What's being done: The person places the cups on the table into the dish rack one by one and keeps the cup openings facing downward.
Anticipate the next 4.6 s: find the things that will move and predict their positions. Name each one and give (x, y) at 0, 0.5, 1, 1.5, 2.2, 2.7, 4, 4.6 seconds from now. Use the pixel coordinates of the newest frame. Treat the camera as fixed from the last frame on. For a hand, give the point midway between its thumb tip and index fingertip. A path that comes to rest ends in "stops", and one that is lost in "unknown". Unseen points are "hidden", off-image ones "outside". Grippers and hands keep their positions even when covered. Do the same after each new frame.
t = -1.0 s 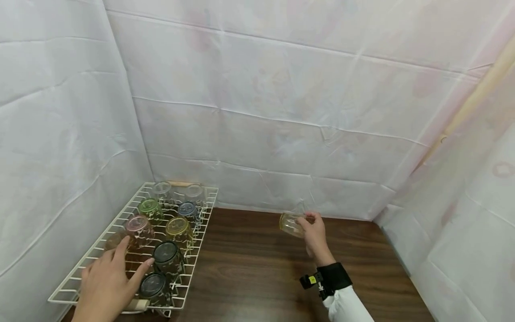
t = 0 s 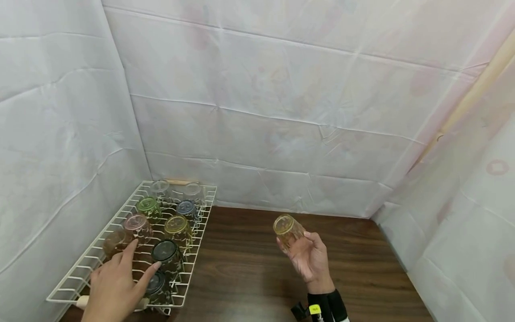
amber glass cup: (289, 232) (285, 232) (269, 240) (264, 245) (260, 245) (238, 245) (103, 270) (99, 278)
left hand: (145, 252) (214, 251) (263, 239) (268, 236) (264, 237) (237, 238) (98, 259) (95, 271)
right hand: (297, 227) (292, 227) (276, 234) (270, 241) (268, 241) (258, 243) (306, 246) (307, 248)

